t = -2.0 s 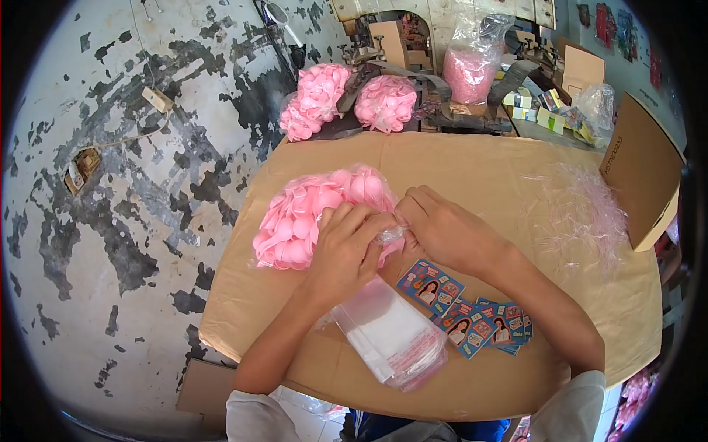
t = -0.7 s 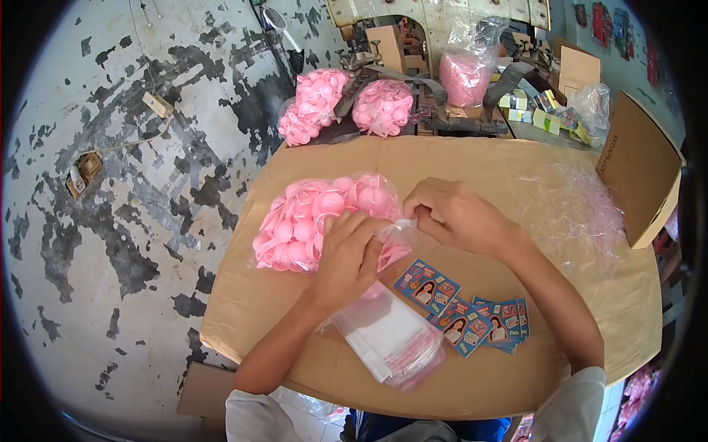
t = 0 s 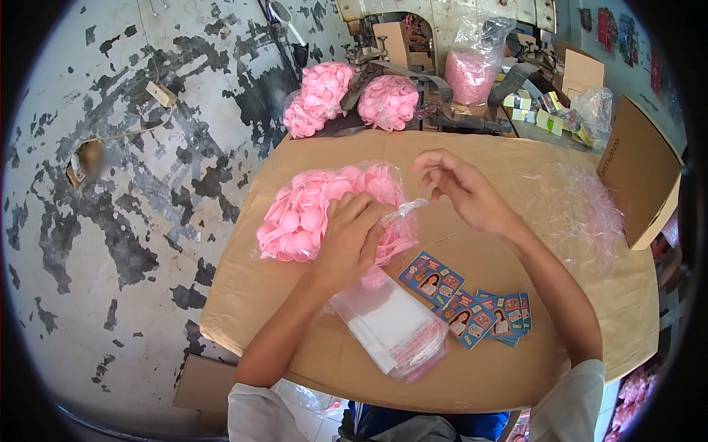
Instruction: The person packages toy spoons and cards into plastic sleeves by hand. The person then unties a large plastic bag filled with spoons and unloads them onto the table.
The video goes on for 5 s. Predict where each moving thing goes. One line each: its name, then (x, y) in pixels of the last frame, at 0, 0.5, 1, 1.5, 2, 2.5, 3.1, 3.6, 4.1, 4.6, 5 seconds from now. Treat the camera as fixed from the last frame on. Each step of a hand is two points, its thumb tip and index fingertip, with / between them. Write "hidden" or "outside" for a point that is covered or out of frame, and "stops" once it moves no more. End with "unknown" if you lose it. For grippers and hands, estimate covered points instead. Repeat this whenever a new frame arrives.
large clear bag of pink spoons: (332, 215) (343, 214) (336, 215) (311, 210) (311, 207) (309, 212) (299, 217) (310, 215) (310, 215) (310, 214) (317, 215)
pair of pink toy spoons: hidden hidden hidden hidden hidden hidden hidden (426, 167) (427, 188) stops
left hand: (381, 223)/(391, 214) (368, 235)/(375, 217) (297, 179)/(297, 178) (254, 185)/(257, 185) (255, 184)/(260, 186) (250, 185)/(244, 191) (245, 191)/(241, 192) (246, 191)/(242, 194) (246, 191)/(241, 193) (246, 191)/(241, 193) (253, 188)/(247, 190)
right hand: (427, 187)/(419, 177) (443, 177)/(436, 168) (421, 217)/(410, 209) (411, 205)/(397, 203) (360, 178)/(365, 138) (371, 208)/(354, 168) (358, 204)/(345, 194) (451, 169)/(447, 167) (501, 220)/(487, 213) (461, 242)/(435, 236) (505, 259)/(495, 236)

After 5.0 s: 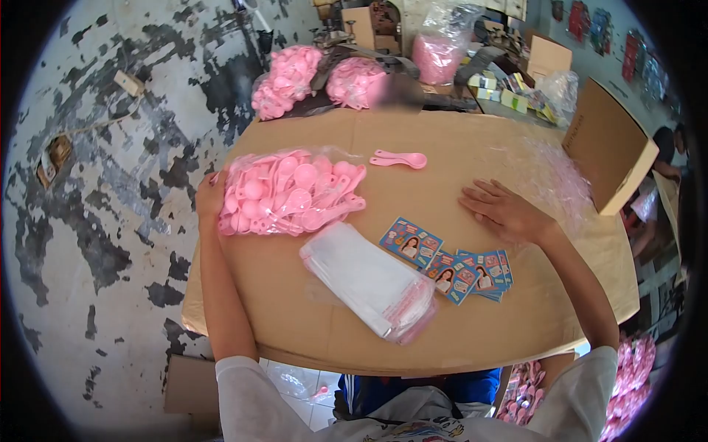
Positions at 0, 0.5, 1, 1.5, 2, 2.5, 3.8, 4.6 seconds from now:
large clear bag of pink spoons: (290, 193) (292, 193) (292, 193) (288, 193) (291, 193) (294, 194) (273, 202) (273, 200)
pair of pink toy spoons: hidden hidden hidden hidden (355, 180) (390, 138) (396, 144) (396, 144)
small bunch of pink toy spoons: hidden hidden hidden hidden hidden hidden (366, 218) (412, 139)
left hand: (226, 169)/(218, 173) (227, 167)/(218, 171) (226, 167)/(220, 171) (227, 168)/(222, 169) (227, 166)/(222, 168) (227, 167)/(222, 170) (212, 177)/(207, 177) (212, 176)/(208, 178)
right hand: (480, 220)/(468, 200) (533, 226)/(529, 200) (498, 197)/(499, 178) (353, 194)/(339, 179) (371, 194)/(351, 186) (413, 132)/(405, 128) (367, 216)/(356, 186) (415, 147)/(412, 139)

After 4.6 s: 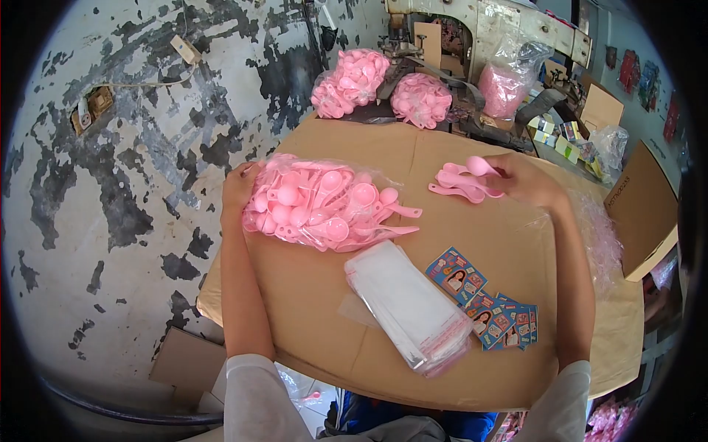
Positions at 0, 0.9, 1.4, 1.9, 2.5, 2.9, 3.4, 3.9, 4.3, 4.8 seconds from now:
small bunch of pink toy spoons: (481, 175) (453, 176) (453, 176) (453, 176) hidden hidden hidden hidden hidden hidden
small bunch of pink toy spoons: hidden hidden hidden hidden hidden (384, 227) (389, 227) (414, 214) (446, 207) hidden
right hand: (482, 184)/(479, 174) (477, 170)/(472, 164) (465, 214)/(465, 204) (461, 214)/(459, 204) (450, 209)/(439, 193) (416, 242)/(413, 221) (385, 240)/(384, 223) (436, 204)/(433, 200) (504, 162)/(508, 150) (383, 232)/(381, 219)

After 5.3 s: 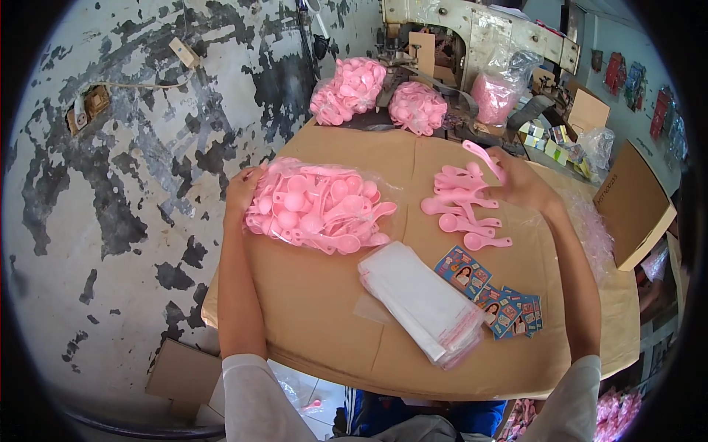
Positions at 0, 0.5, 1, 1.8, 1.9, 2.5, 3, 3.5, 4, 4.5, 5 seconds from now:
small bunch of pink toy spoons: (374, 211) (411, 205) hidden hidden hidden hidden hidden hidden hidden hidden hidden
small bunch of pink toy spoons: hidden hidden hidden hidden hidden hidden hidden (377, 233) (412, 221) hidden hidden
right hand: (480, 185)/(474, 161) (437, 212)/(424, 199) (370, 220)/(359, 208) (398, 227)/(386, 209) (369, 227)/(357, 210) (469, 200)/(458, 181) (420, 243)/(423, 232) (383, 249)/(393, 241) (435, 229)/(438, 217) (370, 230)/(383, 226) (421, 209)/(430, 206)

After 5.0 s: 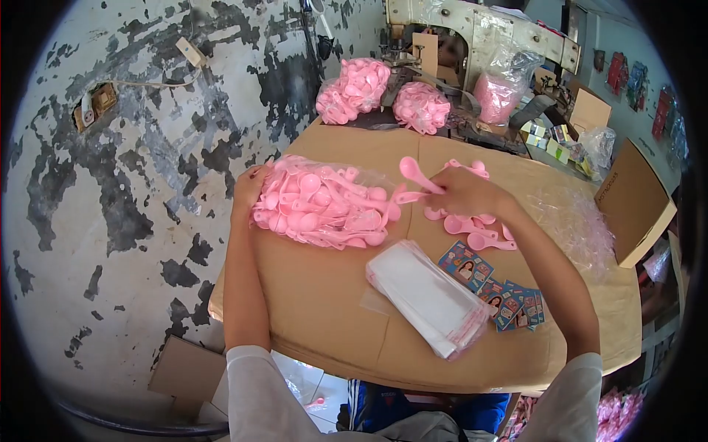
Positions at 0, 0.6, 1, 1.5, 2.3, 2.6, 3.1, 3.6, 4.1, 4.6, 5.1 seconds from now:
right hand: (425, 204)/(433, 201) (388, 232)/(382, 212) (457, 183)/(455, 162) (380, 241)/(374, 225) (371, 224)/(375, 215) (430, 200)/(436, 193) (379, 223)/(371, 204) (442, 203)/(434, 182) (394, 227)/(382, 212) (417, 219)/(401, 200) (391, 217)/(387, 205)

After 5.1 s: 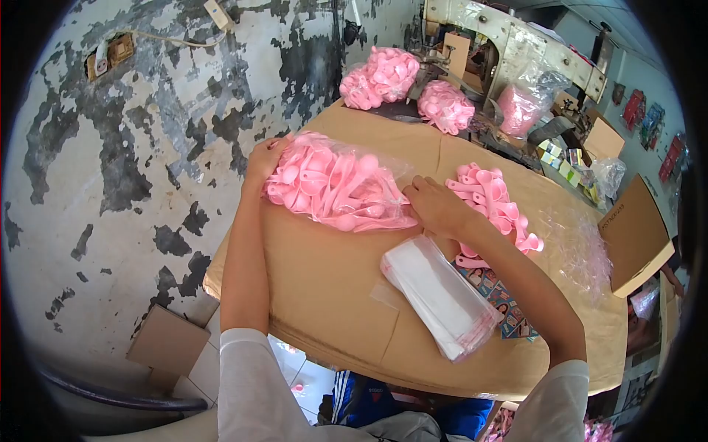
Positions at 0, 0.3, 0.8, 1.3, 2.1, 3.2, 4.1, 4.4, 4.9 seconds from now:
right hand: (410, 210)/(407, 197) (448, 212)/(443, 199) (425, 214)/(426, 199) (488, 189)/(486, 169) (477, 193)/(474, 170) (468, 194)/(467, 168) (495, 198)/(490, 189) (432, 221)/(427, 203) (410, 222)/(405, 201)

